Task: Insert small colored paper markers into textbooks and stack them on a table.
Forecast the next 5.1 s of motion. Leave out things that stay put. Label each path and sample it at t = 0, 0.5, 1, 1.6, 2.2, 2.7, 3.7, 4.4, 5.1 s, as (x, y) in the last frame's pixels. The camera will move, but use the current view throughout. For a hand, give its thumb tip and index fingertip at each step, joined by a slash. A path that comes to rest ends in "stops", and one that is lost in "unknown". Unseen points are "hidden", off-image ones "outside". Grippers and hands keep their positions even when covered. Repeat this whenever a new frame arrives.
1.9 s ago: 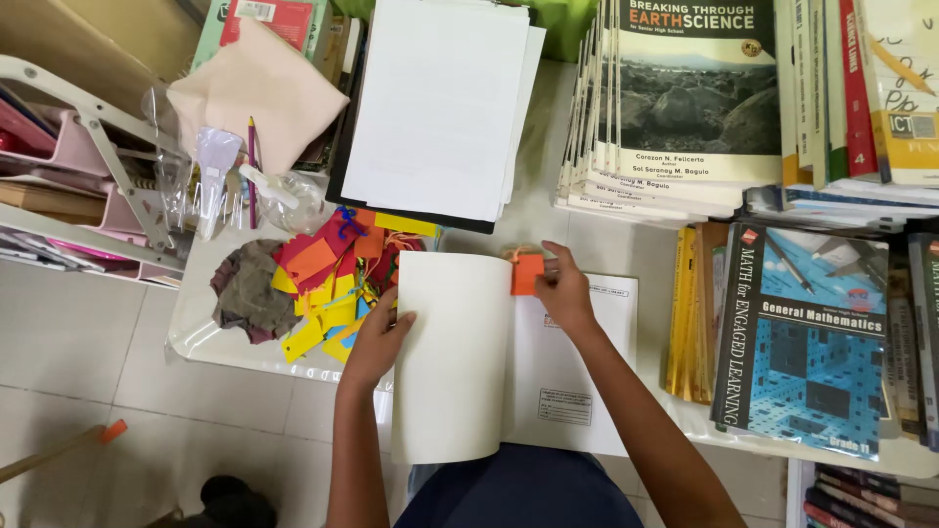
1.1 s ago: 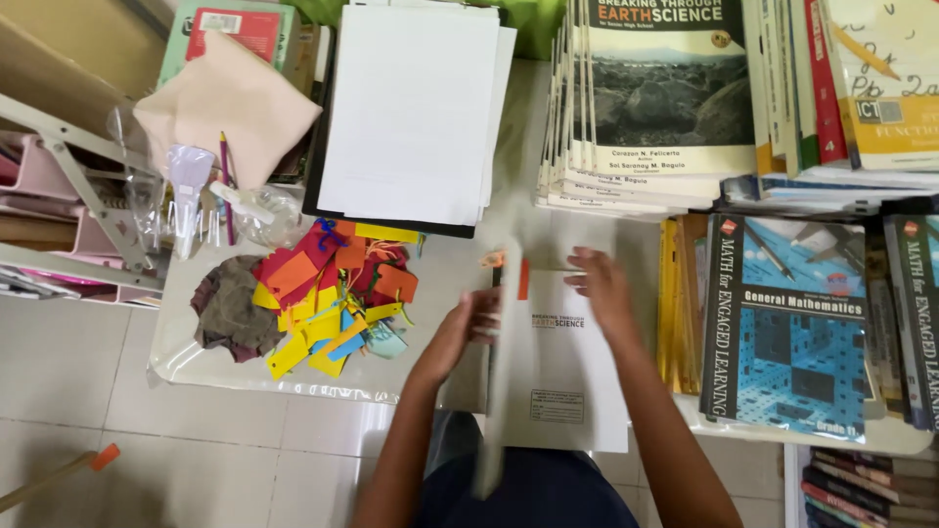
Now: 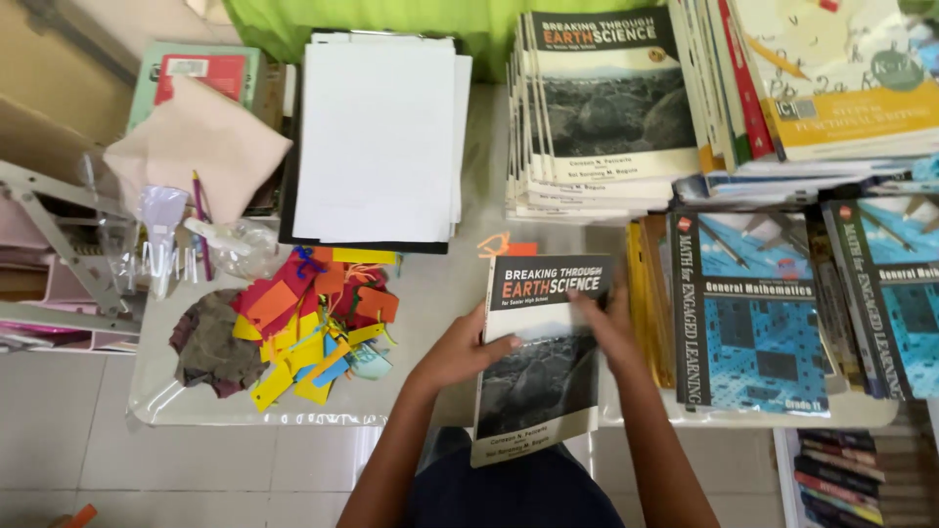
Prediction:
Earth Science textbook: (540, 356) (439, 191) (394, 125) (378, 117) (383, 125) stops
Earth Science textbook: (612, 95) (612, 95) (612, 95) (612, 95) (614, 91) (578, 187) (515, 344) (462, 366) (462, 366)
yellow paper tag: (365, 333) (365, 333) (365, 333) (365, 333) (365, 333) (365, 333) (365, 333) (366, 328) (429, 296)
left hand: (517, 342)/(515, 298) (363, 215)/(342, 176) (328, 135)/(299, 95) (375, 133)/(363, 71) (556, 149)/(522, 116) (528, 190)/(509, 157) (468, 352)/(456, 324) (349, 359)/(337, 338) (403, 312)/(405, 308)
right hand: (575, 293)/(618, 268) (503, 206)/(506, 169) (441, 138)/(454, 99) (451, 134)/(480, 72) (550, 193)/(576, 129) (522, 286)/(539, 224) (554, 303)/(578, 270) (389, 334)/(378, 312) (430, 314)/(428, 305)

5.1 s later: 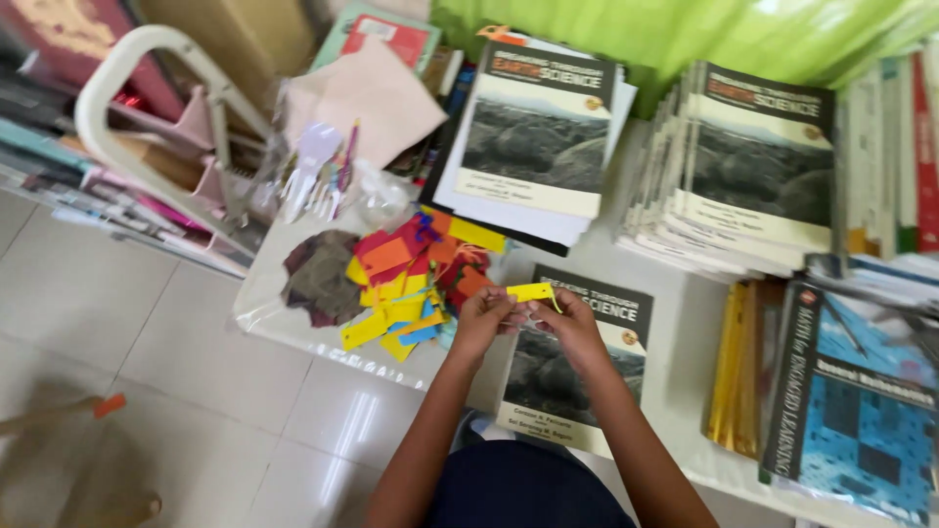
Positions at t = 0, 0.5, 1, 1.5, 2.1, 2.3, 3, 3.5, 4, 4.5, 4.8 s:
Earth Science textbook: (575, 364) (608, 352) (601, 352) (589, 342) (566, 340) (566, 342) (586, 354) (611, 358) (627, 292) (557, 149) (545, 98)
yellow paper tag: (530, 292) (660, 327) (673, 328) (567, 280) (544, 268) (542, 274) (492, 13) stops
left hand: (509, 298)/(509, 295) (636, 351)/(621, 302) (649, 359)/(626, 308) (481, 325)/(485, 312) (437, 307)/(433, 286) (447, 308)/(444, 289) (554, 338)/(521, 300) (579, 355)/(575, 292) (581, 290)/(554, 211) (483, 147)/(464, 128) (488, 96)/(474, 70)
right hand: (537, 307)/(535, 298) (661, 325)/(670, 308) (681, 328)/(674, 328) (577, 272)/(576, 270) (549, 259)/(555, 259) (549, 262)/(554, 261) (668, 309)/(642, 309) (651, 332)/(661, 341) (668, 290)/(680, 269) (622, 160)/(622, 146) (600, 121)/(602, 107)

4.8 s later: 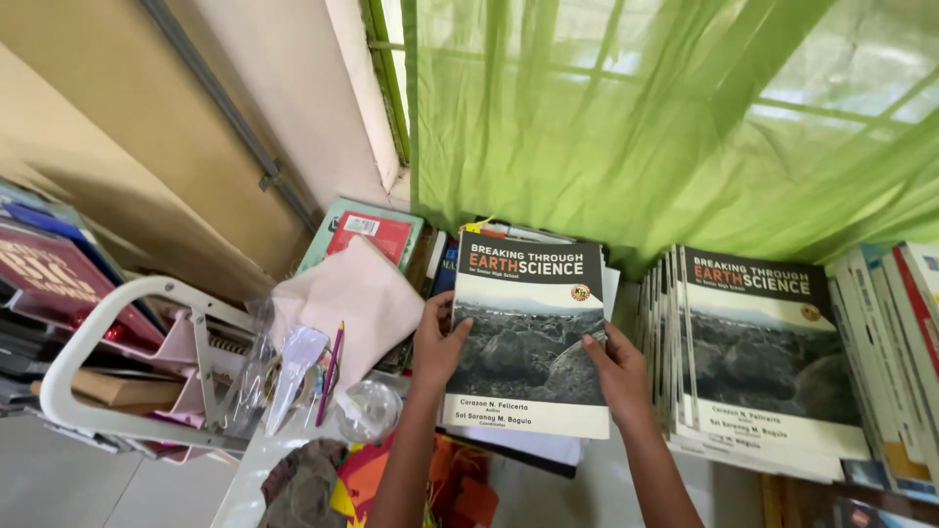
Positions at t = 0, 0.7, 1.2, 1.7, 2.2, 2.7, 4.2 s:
Earth Science textbook: (770, 352) (770, 352) (770, 352) (744, 351) (721, 446) outside outside
left hand: (470, 319)/(456, 293) (467, 310)/(451, 287) (585, 351)/(581, 324) (714, 396)/(672, 341) (688, 502)/(658, 427) outside outside
right hand: (587, 339)/(587, 319) (576, 331)/(594, 309) (676, 373)/(690, 350) (707, 434)/(751, 386) (796, 489)/(818, 456) outside/(752, 516) (468, 522)/(463, 486)

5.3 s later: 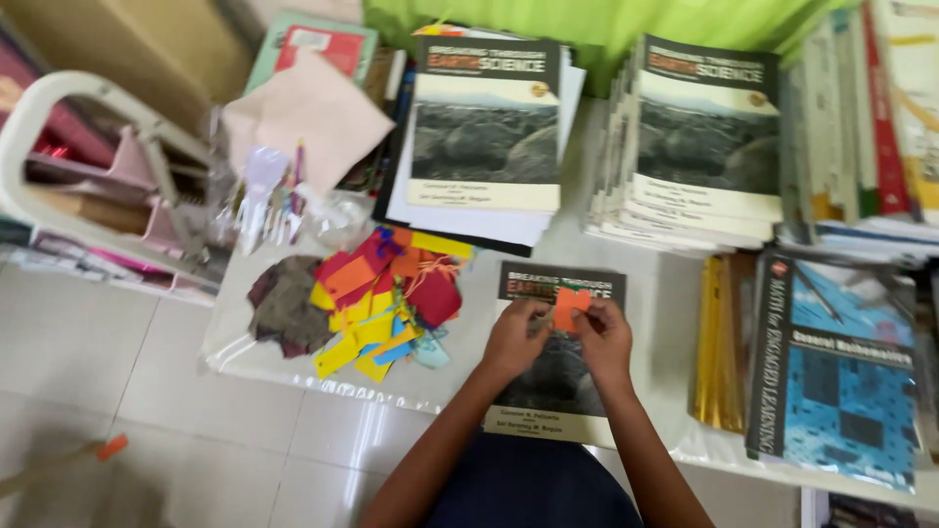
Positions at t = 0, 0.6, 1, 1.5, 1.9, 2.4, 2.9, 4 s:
Earth Science textbook: (558, 356) (574, 354) (572, 358) (574, 358) (560, 363) (576, 364) (583, 368) (589, 374)
orange paper tag with green string: (571, 308) (657, 334) (696, 323) (576, 292) (545, 288) (550, 285) (429, 9) (429, 9)
left hand: (550, 322)/(545, 311) (652, 360)/(622, 297) (630, 359)/(622, 307) (476, 329)/(475, 284) (443, 332)/(439, 287) (482, 335)/(482, 290) (562, 337)/(564, 313) (578, 351)/(571, 297)
right hand: (572, 313)/(575, 309) (660, 343)/(667, 322) (695, 338)/(715, 317) (586, 304)/(592, 273) (554, 299)/(550, 269) (553, 306)/(549, 257) (650, 272)/(625, 276) (649, 305)/(675, 296)

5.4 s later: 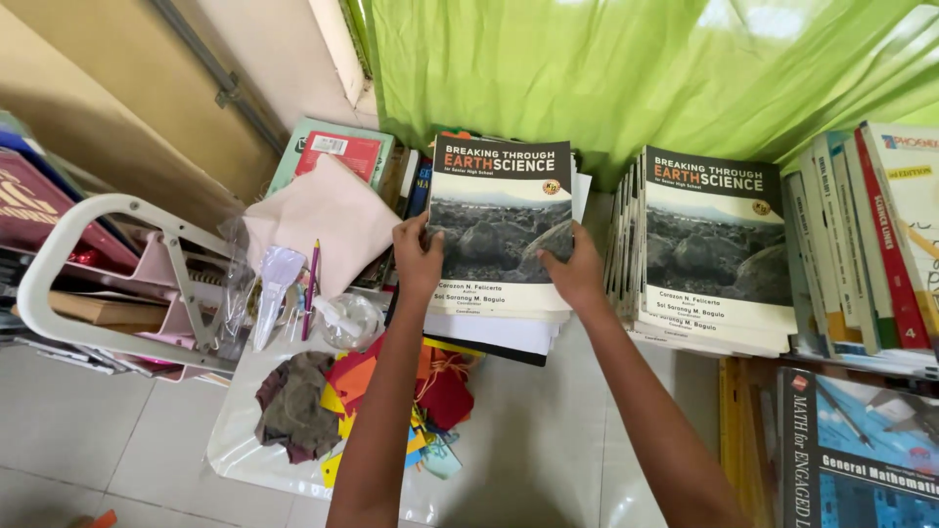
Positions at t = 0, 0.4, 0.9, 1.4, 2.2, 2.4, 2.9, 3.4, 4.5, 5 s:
Earth Science textbook: (716, 239) (716, 239) (716, 239) (716, 239) (692, 264) (668, 295) (640, 360) (598, 445) (577, 473) (583, 458)
left hand: (442, 238)/(427, 215) (447, 243)/(428, 210) (455, 243)/(441, 204) (650, 275)/(648, 229) (663, 304)/(635, 270) (640, 343)/(608, 305) (576, 411)/(560, 365) (550, 467)/(549, 408) (513, 467)/(528, 418) (448, 465)/(453, 434)
right hand: (539, 253)/(571, 221) (543, 259)/(575, 228) (546, 260)/(583, 231) (671, 286)/(701, 248) (746, 321)/(786, 315) (755, 330)/(796, 319) (727, 355)/(732, 329) (663, 438)/(655, 412) (622, 453)/(652, 411) (478, 457)/(475, 431)

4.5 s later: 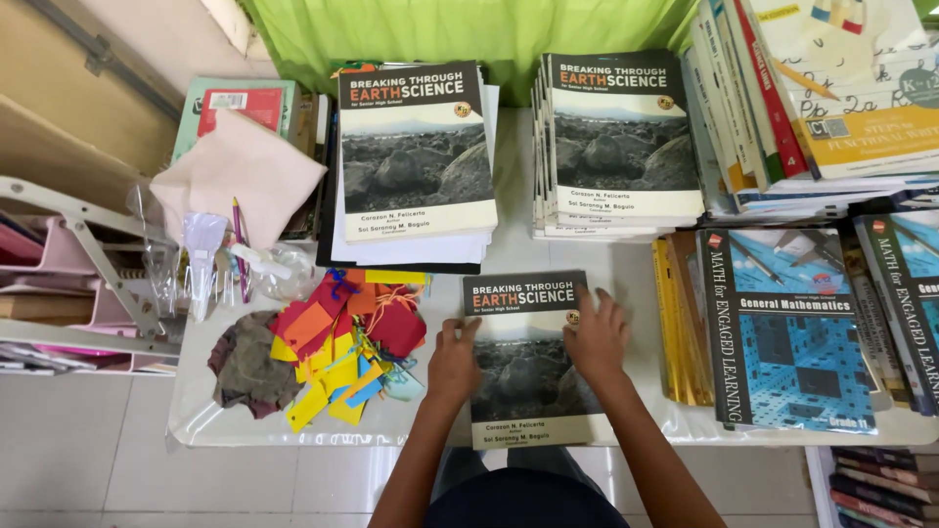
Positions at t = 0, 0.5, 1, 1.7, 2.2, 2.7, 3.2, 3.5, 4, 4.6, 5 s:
Earth Science textbook: (530, 359) (533, 345) (533, 345) (533, 345) (533, 345) (533, 345) (533, 345) (533, 345) (542, 355) (550, 370) (554, 381)
orange paper tag without string: (305, 326) (305, 326) (302, 321) (289, 308) (242, 341) (251, 349) stops
yellow paper tag with green string: (305, 406) (305, 406) hidden hidden (277, 406) (281, 371) (449, 342) (513, 335) (589, 335) (634, 330) (597, 305)
left hand: (466, 362)/(474, 316) (396, 365)/(394, 335) (286, 358)/(260, 337) (263, 332)/(255, 327) (221, 365)/(199, 361) (248, 364)/(266, 353) (424, 334)/(433, 327) (484, 329)/(495, 323) (564, 326)/(566, 294) (617, 353)/(568, 299) (533, 344)/(535, 317)
right hand: (565, 331)/(587, 288) (427, 356)/(420, 333) (302, 340)/(280, 315) (288, 315)/(286, 307) (293, 415)/(274, 397) (293, 368)/(297, 361) (441, 322)/(443, 317) (511, 312)/(510, 311) (590, 333)/(602, 306) (635, 331)/(637, 321) (593, 324)/(607, 292)

